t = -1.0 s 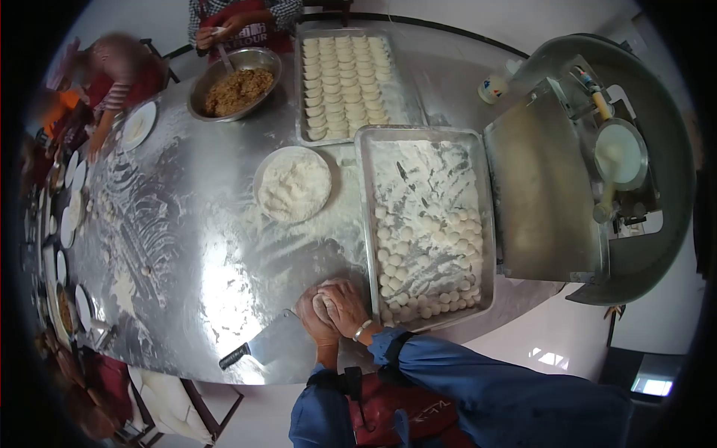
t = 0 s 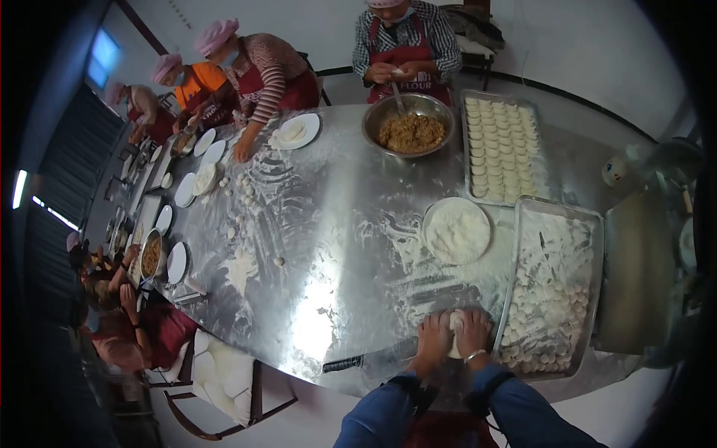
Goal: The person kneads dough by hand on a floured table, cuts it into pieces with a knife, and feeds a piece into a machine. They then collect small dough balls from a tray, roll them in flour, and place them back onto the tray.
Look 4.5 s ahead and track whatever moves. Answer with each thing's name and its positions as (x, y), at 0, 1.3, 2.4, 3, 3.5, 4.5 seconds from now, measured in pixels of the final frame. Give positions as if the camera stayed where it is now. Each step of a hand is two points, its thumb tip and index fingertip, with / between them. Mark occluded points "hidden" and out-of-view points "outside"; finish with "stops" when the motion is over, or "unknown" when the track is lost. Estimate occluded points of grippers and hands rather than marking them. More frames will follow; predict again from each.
large lump of white dough: (456, 333) (486, 410) (575, 434) (430, 293) (440, 330) hidden
left hand: (451, 334)/(449, 312) (486, 428)/(481, 410) outside/(582, 437) (428, 316)/(419, 278) (444, 335)/(440, 322) (589, 445)/(597, 418)
right hand: (457, 329)/(462, 312) (479, 430)/(481, 411) (580, 438)/(589, 409) (538, 412)/(540, 400) (527, 411)/(529, 397) unknown

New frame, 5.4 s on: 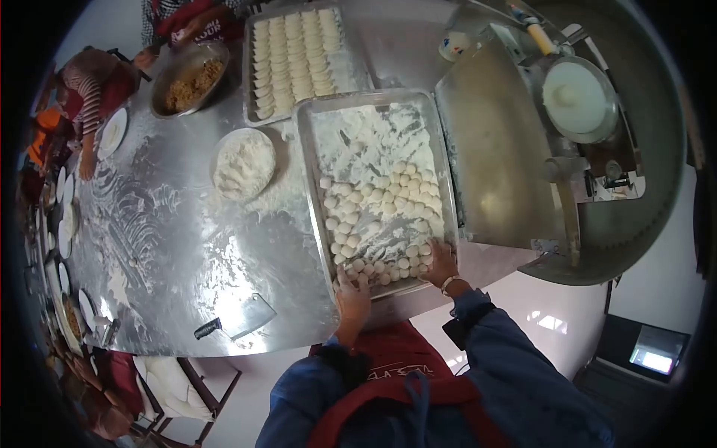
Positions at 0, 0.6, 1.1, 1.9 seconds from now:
handful of small dough balls: (393, 267) (397, 259) (379, 230) (153, 256)
left hand: (361, 276)/(340, 265) (379, 251)/(378, 245) (370, 239)/(372, 230) (140, 268)/(134, 255)
right hand: (420, 274)/(430, 238) (403, 267)/(412, 239) (377, 242)/(385, 222) (188, 233)/(178, 215)

